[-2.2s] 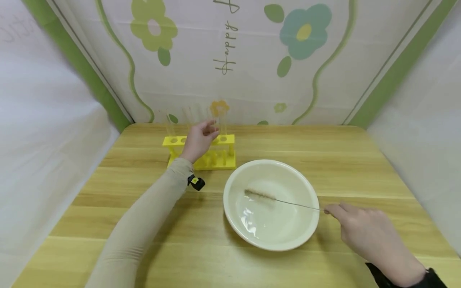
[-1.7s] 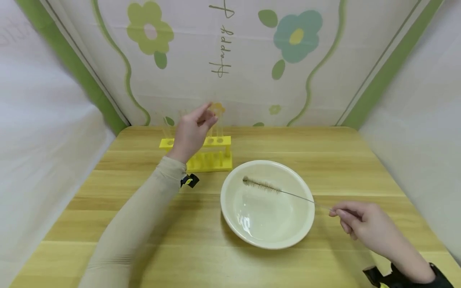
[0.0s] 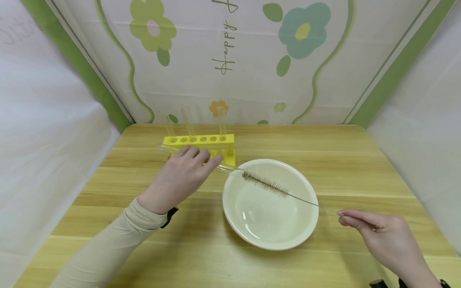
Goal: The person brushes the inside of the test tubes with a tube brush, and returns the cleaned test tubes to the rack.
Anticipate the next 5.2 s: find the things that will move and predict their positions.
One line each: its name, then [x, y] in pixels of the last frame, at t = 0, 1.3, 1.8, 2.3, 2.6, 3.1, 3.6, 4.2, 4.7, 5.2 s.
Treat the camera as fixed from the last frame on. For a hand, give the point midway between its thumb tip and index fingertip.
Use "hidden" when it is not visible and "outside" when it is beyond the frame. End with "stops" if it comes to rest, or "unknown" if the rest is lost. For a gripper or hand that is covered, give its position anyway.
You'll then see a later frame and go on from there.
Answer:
wire tube brush: [292, 196] [278, 198] [272, 194] [265, 192] [258, 187] [249, 184] [246, 182] [242, 182] [244, 183] [249, 184]
clear glass test tube: [200, 159] [210, 171] [220, 172] [238, 178] [245, 182] [243, 180] [241, 177] [236, 176] [234, 175] [230, 173]
left hand: [208, 159] [221, 172] [225, 173] [240, 178] [250, 181] [245, 179] [245, 177] [239, 177] [235, 175] [235, 175]
right hand: [348, 219] [346, 212] [338, 207] [323, 202] [314, 198] [304, 197] [304, 200] [300, 205] [302, 210] [304, 212]

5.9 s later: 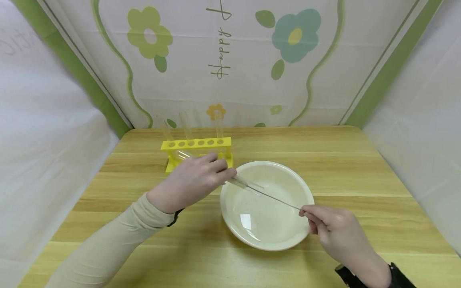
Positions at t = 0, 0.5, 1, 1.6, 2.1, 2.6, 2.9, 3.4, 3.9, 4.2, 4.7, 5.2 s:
wire tube brush: [256, 190] [264, 194] [268, 197] [272, 199] [271, 209] [271, 214] [273, 206] [258, 210] [244, 203] [237, 200] [231, 196] [229, 192]
clear glass test tube: [220, 172] [218, 171] [216, 172] [214, 172] [213, 173] [213, 181] [211, 179] [219, 190] [224, 192] [227, 193] [228, 191] [224, 188]
left hand: [229, 176] [226, 176] [224, 176] [221, 175] [223, 174] [219, 178] [220, 178] [230, 190] [226, 191] [229, 192] [230, 191] [228, 187]
right hand: [309, 217] [315, 218] [323, 219] [326, 222] [320, 245] [323, 242] [326, 226] [322, 227] [307, 213] [299, 209] [291, 207] [291, 206]

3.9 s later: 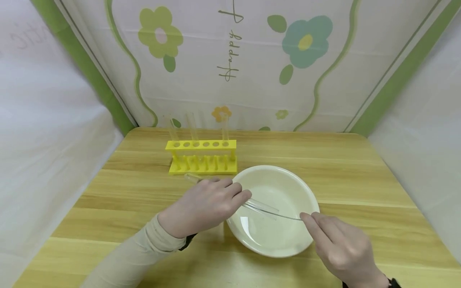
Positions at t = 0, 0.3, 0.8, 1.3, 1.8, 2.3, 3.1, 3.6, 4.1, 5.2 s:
wire tube brush: [253, 207] [246, 204] [240, 200] [237, 196] [243, 193] [252, 196] [262, 200] [268, 202] [273, 203] [279, 206]
clear glass test tube: [232, 195] [235, 196] [236, 194] [231, 191] [227, 187] [220, 184] [216, 181] stops
left hand: [235, 195] [237, 196] [238, 194] [236, 190] [232, 185] [228, 185] [225, 183] [225, 183] [223, 181] [223, 186]
right hand: [317, 221] [309, 217] [301, 213] [300, 212] [301, 215] [310, 219] [319, 220] [327, 223] [330, 226] [353, 225]

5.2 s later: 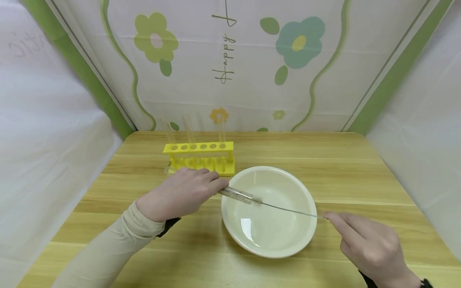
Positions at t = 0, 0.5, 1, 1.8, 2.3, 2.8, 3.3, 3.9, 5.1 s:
wire tube brush: [273, 206] [272, 206] [262, 206] [237, 199] [236, 197] [236, 199] [241, 200] [260, 201] [315, 204]
clear glass test tube: [209, 185] [210, 185] [212, 186] [233, 195] [231, 194] [229, 194] [225, 192] [209, 183] [198, 173]
left hand: [219, 188] [219, 188] [216, 190] [235, 195] [235, 192] [232, 194] [227, 192] [217, 186] [206, 175]
right hand: [346, 223] [341, 216] [326, 208] [294, 209] [295, 206] [294, 214] [298, 218] [318, 220] [381, 224]

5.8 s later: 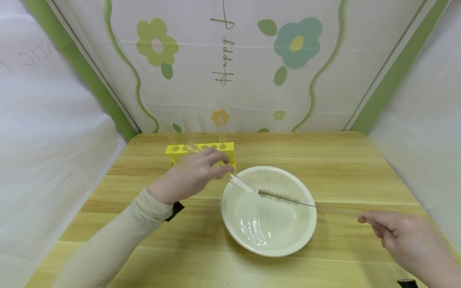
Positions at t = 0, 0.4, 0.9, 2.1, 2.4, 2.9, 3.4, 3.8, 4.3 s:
wire tube brush: [310, 206] [305, 207] [302, 207] [296, 212] [294, 210] [283, 206] [280, 210] [278, 210] [286, 208]
clear glass test tube: [218, 167] [202, 127] [207, 132] [210, 141] stops
left hand: [225, 171] [206, 125] [209, 120] [215, 140] [215, 140] [211, 140] [222, 135] [224, 130] [221, 116]
right hand: [373, 222] [366, 223] [359, 225] [347, 226] [344, 224] [336, 215] [335, 222] [332, 222] [332, 216]

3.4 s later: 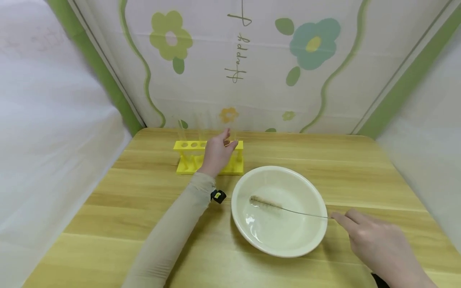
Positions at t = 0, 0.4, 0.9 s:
left hand: [234, 133] [236, 128] [235, 114]

